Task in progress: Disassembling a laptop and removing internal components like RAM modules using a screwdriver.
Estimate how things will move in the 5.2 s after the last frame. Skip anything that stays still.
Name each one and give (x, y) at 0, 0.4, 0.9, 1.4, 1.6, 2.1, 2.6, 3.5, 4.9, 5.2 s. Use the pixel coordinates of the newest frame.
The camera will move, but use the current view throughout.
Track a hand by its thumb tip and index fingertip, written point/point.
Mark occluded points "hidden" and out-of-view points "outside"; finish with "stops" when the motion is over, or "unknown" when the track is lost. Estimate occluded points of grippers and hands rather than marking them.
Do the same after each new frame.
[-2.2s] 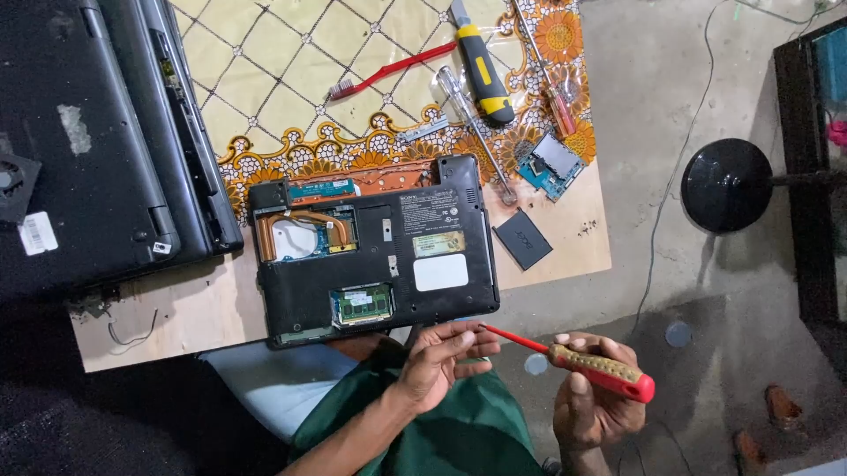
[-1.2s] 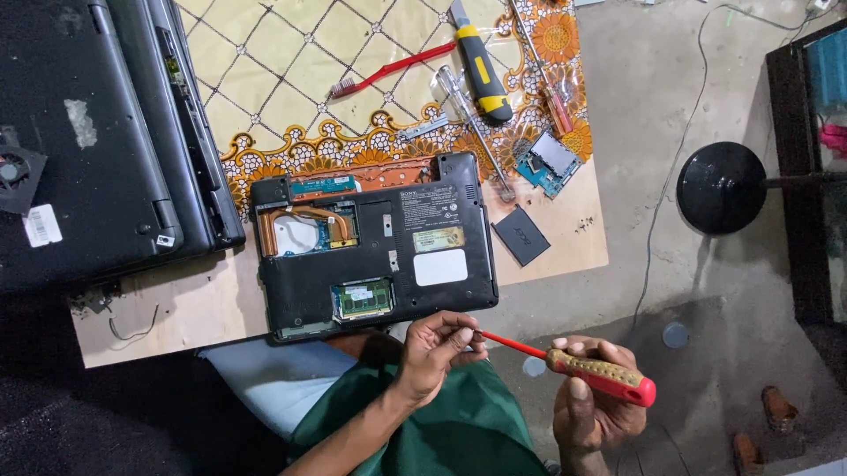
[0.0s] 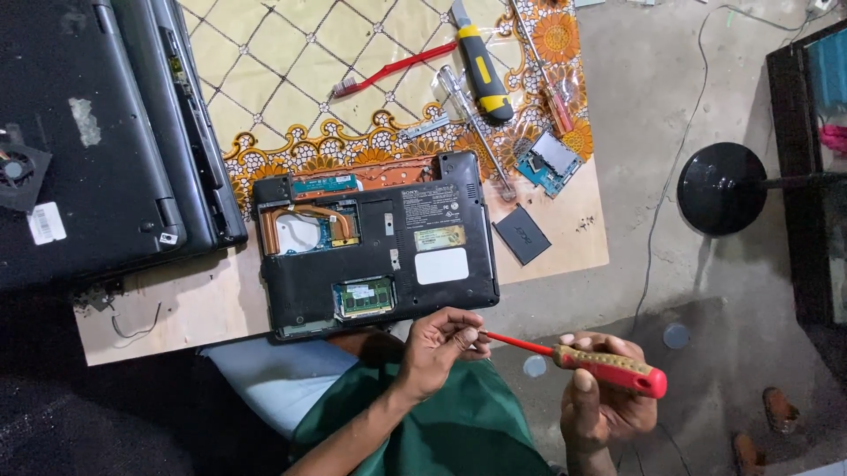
red screwdriver with tan grip: (586, 362) (584, 366) (582, 367) (582, 364) (583, 364) (582, 367) (587, 354) (564, 334) (533, 325) (529, 323)
tiny black screw: (479, 331) (479, 330) (479, 330) (479, 328) (479, 328) (477, 327) (493, 317) (494, 298) stops
left hand: (478, 333)/(483, 322) (478, 334)/(483, 321) (476, 332)/(481, 321) (476, 332)/(481, 321) (477, 331)/(482, 320) (476, 332)/(482, 319) (468, 319)/(477, 312) (477, 303)/(474, 292) (476, 302)/(468, 281) (475, 299)/(468, 280)
right hand: (583, 370)/(610, 344) (580, 374)/(607, 347) (577, 374)/(603, 350) (576, 368)/(599, 350) (575, 368)/(600, 346) (575, 372)/(603, 350) (579, 362)/(608, 344) (551, 337)/(581, 321) (516, 330)/(544, 312) (514, 325)/(541, 304)

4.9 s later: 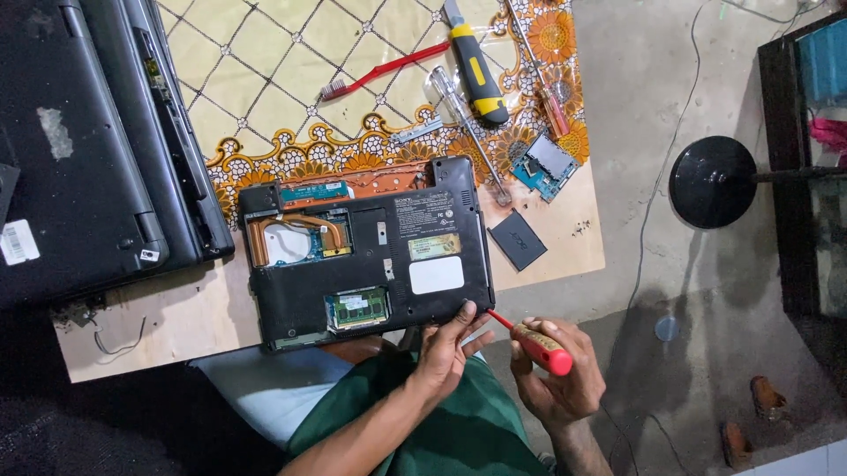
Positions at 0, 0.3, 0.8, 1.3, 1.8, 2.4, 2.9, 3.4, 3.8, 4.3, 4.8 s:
red screwdriver with tan grip: (532, 341) (528, 338) (524, 348) (526, 335) (516, 346) (516, 354) (508, 345) (513, 347) stops
right hand: (514, 345)/(543, 328) (512, 340)/(540, 319) (519, 364)/(559, 358) (518, 368)/(557, 348) (532, 367)/(534, 357) (510, 359)/(542, 374) (512, 368)/(531, 352) (536, 363)/(539, 353) (531, 373)/(543, 356) (535, 370)/(536, 364) (530, 370)/(545, 353)

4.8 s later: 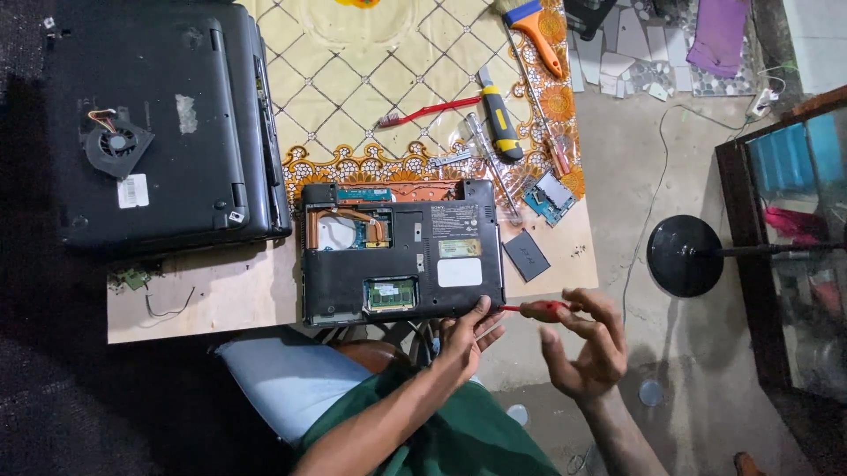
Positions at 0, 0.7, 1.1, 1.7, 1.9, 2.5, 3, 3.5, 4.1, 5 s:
red screwdriver with tan grip: (536, 309) (533, 318) (542, 319) (536, 315) (534, 322) (553, 323) (607, 310) (581, 302) (582, 303) (584, 292)
left hand: (486, 301)/(478, 290) (486, 300)/(484, 295) (486, 301)/(485, 296) (481, 302)/(478, 293) (482, 302)/(488, 300) (483, 313)/(492, 313) (433, 290)/(436, 276) (473, 321)/(479, 275) (464, 323)/(478, 275) (495, 289)/(489, 258)
right hand: (548, 329)/(561, 314) (546, 331)/(553, 323) (529, 315)/(565, 321) (528, 332)/(557, 314) (537, 336)/(562, 330) (560, 328)/(594, 329) (669, 319)/(675, 323) (636, 306)/(631, 305) (637, 308)/(631, 306) (643, 304)/(643, 300)

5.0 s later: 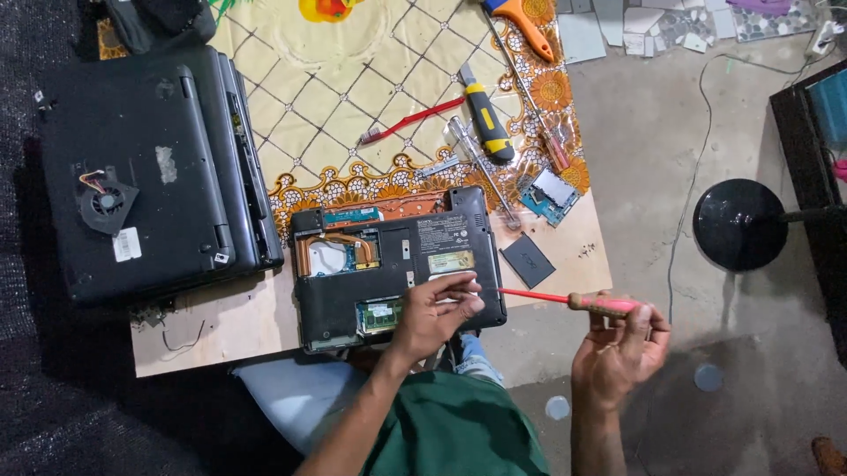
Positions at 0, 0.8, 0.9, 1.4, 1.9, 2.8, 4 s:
red screwdriver with tan grip: (582, 301) (610, 306) (629, 309) (592, 271) (591, 280) hidden (474, 372)
left hand: (479, 307)/(475, 273) (490, 290)/(492, 289) (492, 280)/(496, 277) (507, 186)/(516, 193) (510, 188)/(517, 189) (448, 379)/(457, 375) (347, 343)/(357, 339)
right hand: (645, 313)/(649, 307) (676, 320)/(675, 317) (697, 309)/(696, 298) (540, 218)/(540, 214) (537, 219)/(545, 219) (456, 402)/(449, 394) (519, 384)/(500, 366)

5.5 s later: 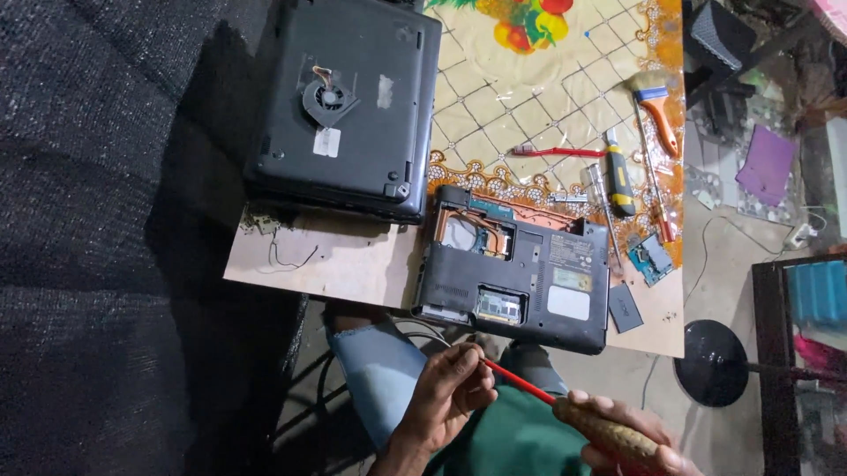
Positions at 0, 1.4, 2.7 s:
red screwdriver with tan grip: (585, 419) (637, 357) (638, 338)
tiny black screw: hidden (535, 319) (549, 292)
left hand: (474, 355)/(486, 356) (522, 336)/(524, 336) (541, 307)/(526, 276)
right hand: (661, 436)/(598, 404) (629, 378)/(689, 361) (662, 341)/(652, 331)

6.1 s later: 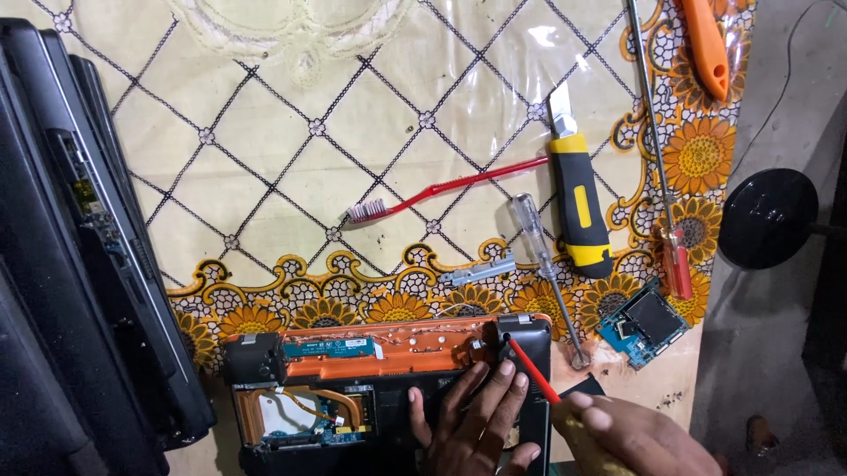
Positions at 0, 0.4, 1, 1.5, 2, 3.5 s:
red screwdriver with tan grip: (569, 416) (597, 414) (580, 415) (593, 424) (590, 408) (598, 412)
right hand: (585, 464)/(594, 410) (670, 450)/(649, 431) outside/(654, 442) (612, 475)/(664, 460) outside/(664, 465) outside/(657, 435)

